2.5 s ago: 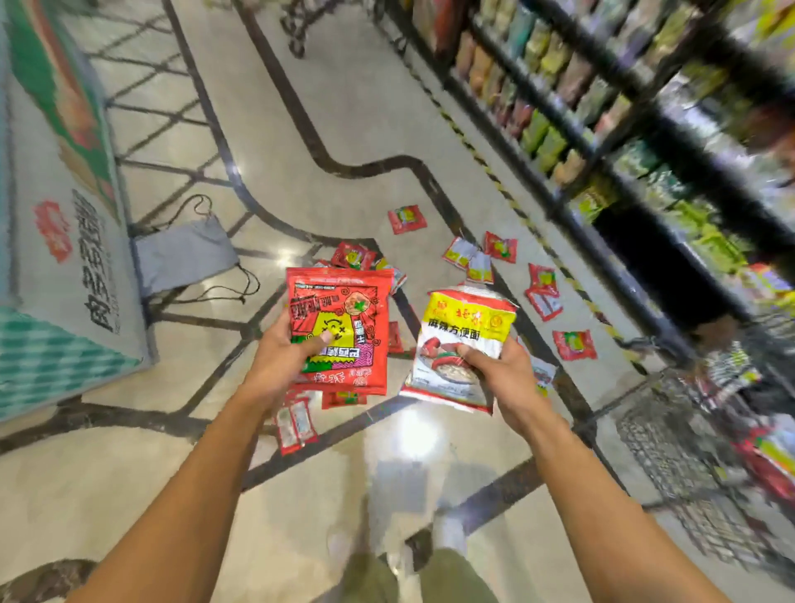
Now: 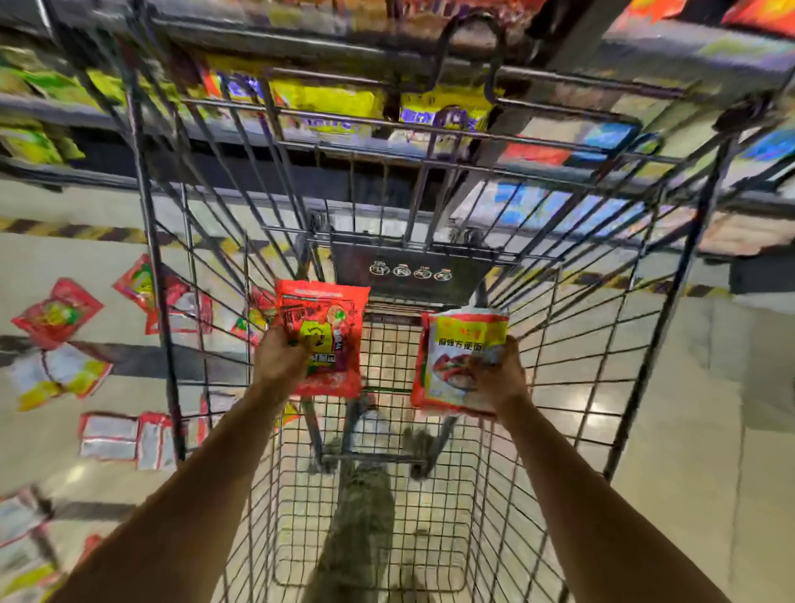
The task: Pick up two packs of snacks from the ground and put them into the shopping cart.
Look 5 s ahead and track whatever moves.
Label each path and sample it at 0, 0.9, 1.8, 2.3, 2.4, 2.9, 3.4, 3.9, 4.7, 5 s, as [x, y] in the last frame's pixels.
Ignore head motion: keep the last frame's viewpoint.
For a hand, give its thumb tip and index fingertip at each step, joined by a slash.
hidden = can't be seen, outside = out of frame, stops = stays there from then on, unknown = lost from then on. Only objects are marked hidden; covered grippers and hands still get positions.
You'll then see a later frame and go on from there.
left hand: [312, 342]/[304, 329] [320, 473]/[297, 391] unknown
right hand: [469, 366]/[482, 358] [486, 453]/[528, 388] unknown

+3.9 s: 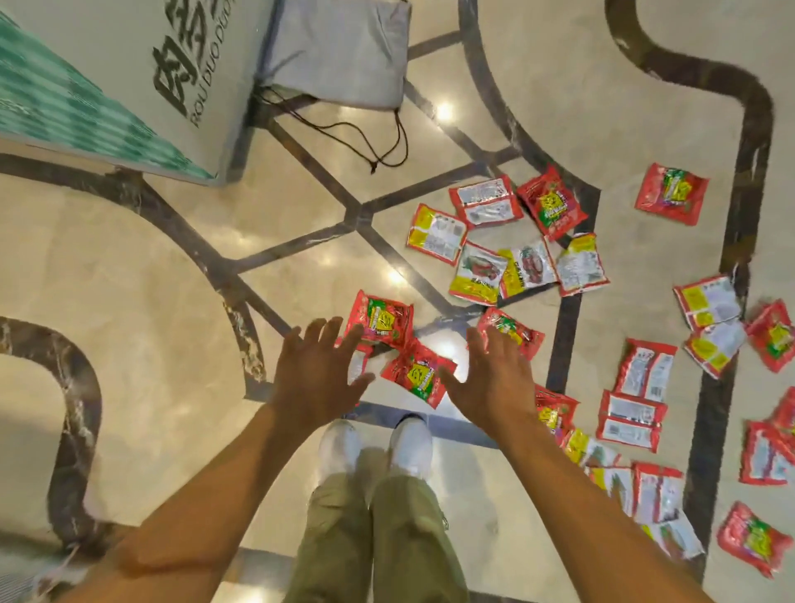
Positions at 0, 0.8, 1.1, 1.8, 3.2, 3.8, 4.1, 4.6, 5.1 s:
red snack pack with white back label: [356, 364] [345, 367] [345, 377] [361, 361] hidden hidden hidden outside outside
red snack pack: [419, 372] [410, 373] [409, 380] [518, 391] hidden hidden hidden outside outside
left hand: [369, 375]/[355, 332] [358, 369]/[333, 337] [344, 364]/[325, 361] [355, 362]/[352, 310] unknown
right hand: [437, 363]/[467, 330] [407, 372]/[425, 349] [407, 375]/[419, 363] [519, 387]/[546, 361] unknown

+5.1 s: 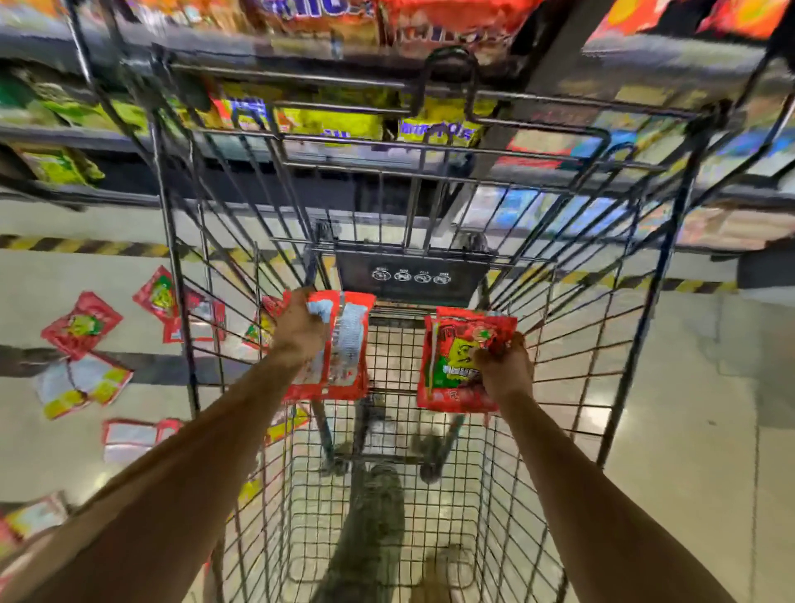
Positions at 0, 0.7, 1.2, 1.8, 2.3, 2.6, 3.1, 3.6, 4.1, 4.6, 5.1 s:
red snack pack: [467, 359] [457, 374] stops
red snack pack: [119, 575] [119, 575] [119, 575] [119, 575] [119, 575] [119, 575] [119, 575] [119, 575] [119, 577] [108, 602] outside
left hand: [320, 324]/[307, 301] [322, 425]/[290, 342] unknown
right hand: [465, 351]/[492, 340] [484, 425]/[531, 354] unknown

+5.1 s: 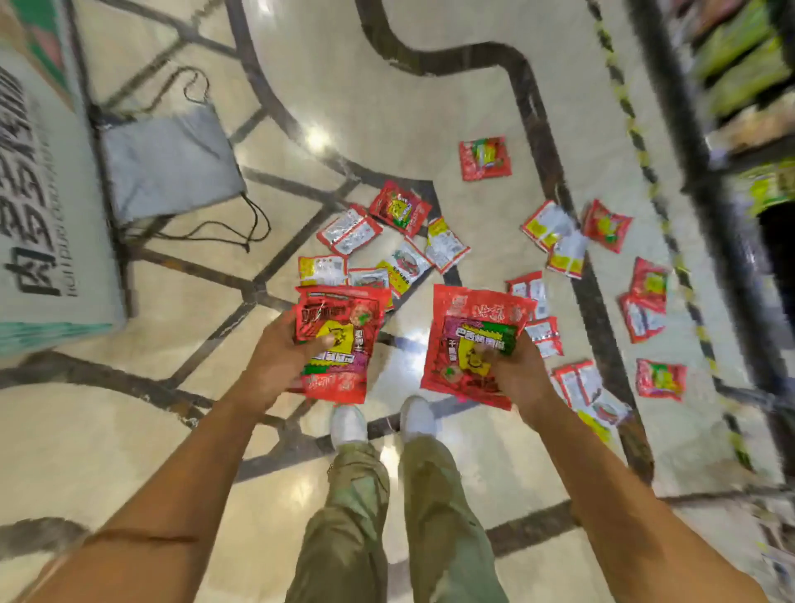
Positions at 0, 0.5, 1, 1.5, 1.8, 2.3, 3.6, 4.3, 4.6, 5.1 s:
red snack pack: [337, 343] outside hidden hidden hidden outside outside outside stops
red snack pack: [476, 344] outside hidden hidden hidden outside outside outside stops
left hand: [336, 338]/[329, 315] outside unknown
right hand: [477, 348]/[483, 328] outside unknown

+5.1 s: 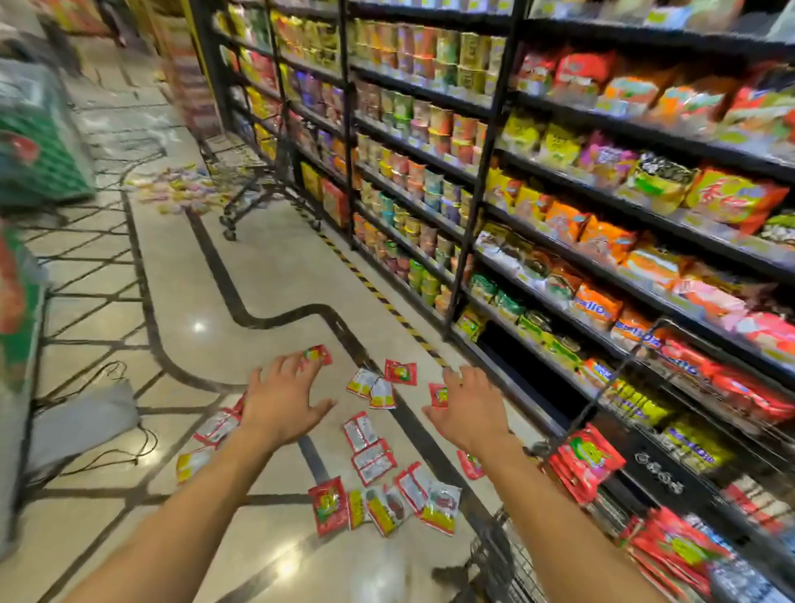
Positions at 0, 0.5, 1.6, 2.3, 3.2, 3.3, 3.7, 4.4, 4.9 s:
white and yellow snack pack: [194, 464] [194, 464] [194, 464] [194, 464] [187, 457] [183, 451] [170, 390] [232, 303] [396, 400]
white and yellow snack pack: hidden [234, 464] [234, 464] [234, 464] [222, 456] [224, 446] [214, 401] [272, 354] [440, 509]
left hand: [336, 398]/[318, 362] [96, 398]/[87, 369] [145, 346]/[143, 337] [191, 437]/[195, 425] [183, 460]/[182, 450] [176, 454]/[179, 445] [163, 391]/[168, 385] [225, 308]/[238, 292] [382, 405]/[403, 376]
right hand: [422, 404]/[445, 371] [201, 385]/[229, 356] [186, 352]/[211, 348] [220, 436]/[238, 429] [226, 453]/[227, 450] [224, 446]/[226, 443] [217, 399]/[217, 398] [271, 362]/[281, 351] [453, 543]/[463, 519]

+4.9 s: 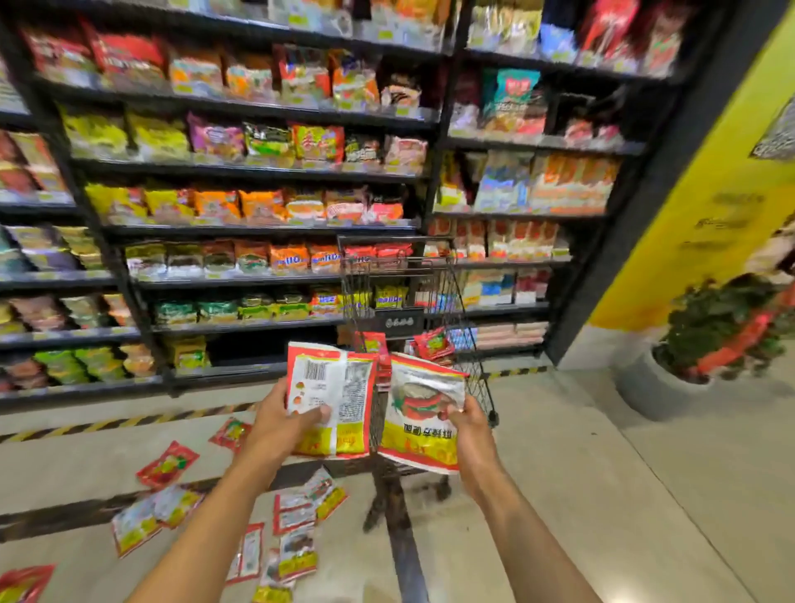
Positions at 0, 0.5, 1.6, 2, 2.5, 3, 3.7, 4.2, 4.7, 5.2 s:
white and yellow snack pack: [330, 400] [396, 334] [389, 321] [378, 343] [378, 343] [378, 343] [378, 343] hidden hidden hidden
white and yellow snack pack: [422, 413] [474, 347] [437, 311] [429, 334] [426, 337] [426, 337] [426, 337] hidden hidden hidden
left hand: [326, 415]/[313, 384] [396, 335]/[382, 318] [391, 321]/[380, 315] [379, 340]/[363, 338] [386, 329]/[372, 318] [378, 298]/[362, 287] [195, 453]/[138, 450] outside outside outside
right hand: [447, 413]/[438, 398] [491, 344]/[486, 341] [438, 308]/[440, 308] [433, 327]/[435, 329] [434, 335]/[433, 318] [411, 298]/[412, 284] [263, 362]/[253, 334] outside outside outside

